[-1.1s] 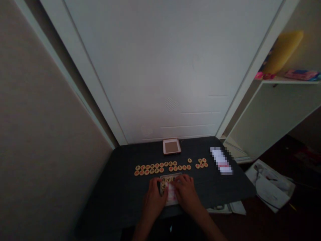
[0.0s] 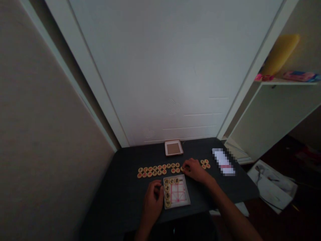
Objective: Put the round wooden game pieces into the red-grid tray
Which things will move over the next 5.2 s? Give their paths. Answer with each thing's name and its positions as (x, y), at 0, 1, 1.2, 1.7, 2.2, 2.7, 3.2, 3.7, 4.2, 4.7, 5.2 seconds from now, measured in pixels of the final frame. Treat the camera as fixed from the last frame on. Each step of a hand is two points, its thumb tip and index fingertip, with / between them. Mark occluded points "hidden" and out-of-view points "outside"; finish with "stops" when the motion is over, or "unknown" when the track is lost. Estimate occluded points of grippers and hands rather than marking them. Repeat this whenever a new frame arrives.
round wooden game piece: (183, 169) (178, 180) (178, 183) (187, 177) (188, 177) (188, 176) (187, 177) (181, 179) (181, 181) (184, 178) (181, 180)
left hand: (163, 188)/(161, 185) (175, 181)/(175, 180) (176, 183)/(177, 180) (167, 185)/(169, 182) (166, 185)/(168, 182) (166, 186)/(168, 182) (166, 185)/(168, 181) (181, 182)/(181, 179) (179, 181)/(180, 178) (176, 185)/(178, 179) (181, 184)/(183, 178)
right hand: (184, 171)/(184, 170) (177, 184)/(175, 180) (178, 186)/(176, 181) (187, 178)/(185, 178) (188, 180)/(186, 176) (189, 178)/(187, 174) (189, 178)/(186, 175) (185, 181)/(181, 178) (181, 185)/(178, 178) (185, 178)/(183, 180) (183, 180)/(182, 179)

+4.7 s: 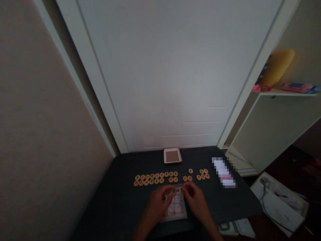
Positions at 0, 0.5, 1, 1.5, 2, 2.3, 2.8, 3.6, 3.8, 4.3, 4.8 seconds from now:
left hand: (173, 196)/(175, 190) (178, 194)/(181, 188) (177, 196)/(182, 190) (178, 195)/(181, 187) (177, 195)/(178, 186) (174, 194)/(175, 186) (171, 194)/(172, 185) (149, 193)/(150, 192) (150, 193)/(150, 193) (153, 189)/(155, 185) (150, 189)/(153, 182)
right hand: (182, 189)/(181, 190) (180, 190)/(179, 189) (186, 189)/(184, 191) (186, 191)/(183, 191) (187, 192)/(182, 190) (182, 197)/(178, 196) (182, 197)/(178, 194) (185, 192)/(184, 192) stops

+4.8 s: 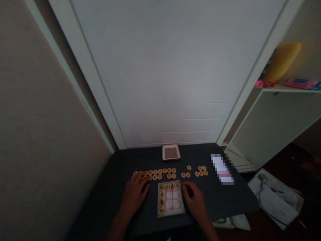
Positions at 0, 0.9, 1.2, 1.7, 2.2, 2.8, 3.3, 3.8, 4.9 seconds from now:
round wooden game piece: (149, 178) (149, 178) (150, 180) (149, 195) (163, 189) (173, 191) (183, 183) (182, 183) (172, 189)
left hand: (148, 185)/(151, 179) (145, 180)/(147, 173) (148, 189)/(152, 182) (150, 199)/(151, 193) (165, 192)/(165, 184) (175, 197)/(175, 187) (159, 194)/(161, 191) (159, 194)/(161, 192) (171, 191)/(172, 188)
right hand: (184, 187)/(182, 186) (184, 188)/(181, 188) (184, 188)/(181, 188) (184, 188)/(181, 188) (184, 188)/(181, 188) (176, 191)/(174, 188) (185, 185)/(183, 182) (184, 188)/(182, 189) (174, 194)/(171, 188)

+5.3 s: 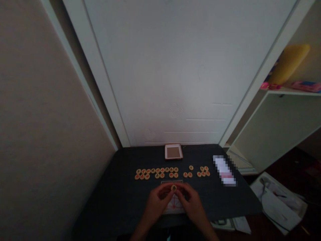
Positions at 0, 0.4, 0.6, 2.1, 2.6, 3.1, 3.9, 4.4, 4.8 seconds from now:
round wooden game piece: (174, 188) (175, 187) (179, 192) (168, 192) stops
left hand: (175, 192)/(176, 186) (174, 190)/(177, 186) (168, 191)/(170, 186) (162, 202)/(167, 195) (162, 201)/(166, 194) (162, 200)/(166, 193) (162, 200)/(166, 193) (160, 203)/(165, 197) (160, 204)/(164, 196)
right hand: (177, 192)/(174, 187) (177, 191)/(174, 187) (181, 188)/(177, 185) (169, 193)/(167, 195) (174, 195)/(170, 196) (172, 198)/(168, 197) (173, 198)/(168, 198) (175, 207)/(166, 205) (174, 208)/(164, 206)

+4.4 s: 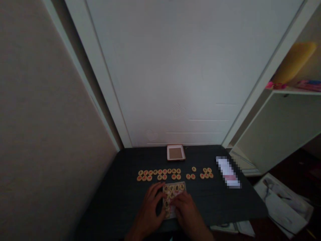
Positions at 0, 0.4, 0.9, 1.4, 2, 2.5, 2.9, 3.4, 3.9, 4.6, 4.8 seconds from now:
round wooden game piece: (174, 171) (174, 171) (174, 171) (174, 171) (174, 171) (174, 171) (174, 170) (176, 168) (188, 184) (178, 194) (178, 191)
left hand: (163, 205)/(168, 199) (163, 205)/(167, 198) (159, 203)/(167, 196) (164, 202)/(171, 198) (163, 202)/(170, 197) (161, 195)/(164, 192) (161, 194)/(163, 192) (161, 194)/(163, 192) (161, 194)/(164, 192) (177, 193)/(177, 193) (177, 192)/(178, 191)
right hand: (179, 210)/(169, 207) (177, 210)/(167, 208) (178, 209)/(169, 207) (183, 203)/(174, 199) (183, 196)/(175, 190) (179, 172)/(175, 170) (175, 170)/(173, 169) (174, 167)/(173, 166) (189, 188)/(187, 181) (178, 198)/(175, 193) (179, 198)/(176, 190)

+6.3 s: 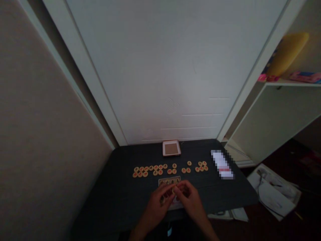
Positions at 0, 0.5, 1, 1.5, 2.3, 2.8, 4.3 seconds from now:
round wooden game piece: (174, 189) (174, 190) (174, 189) (174, 191) (182, 182) (173, 189) (172, 189)
left hand: (175, 195)/(178, 187) (176, 196)/(178, 191) (174, 194)/(176, 187) (175, 196)/(177, 188) (162, 195)/(164, 189) (161, 196)/(165, 192) (161, 196)/(164, 194)
right hand: (176, 189)/(176, 189) (174, 190)/(177, 190) (176, 190)/(177, 187) (176, 188)/(178, 192) (181, 185)/(183, 183) (174, 190)/(173, 188) (177, 199)/(171, 197)

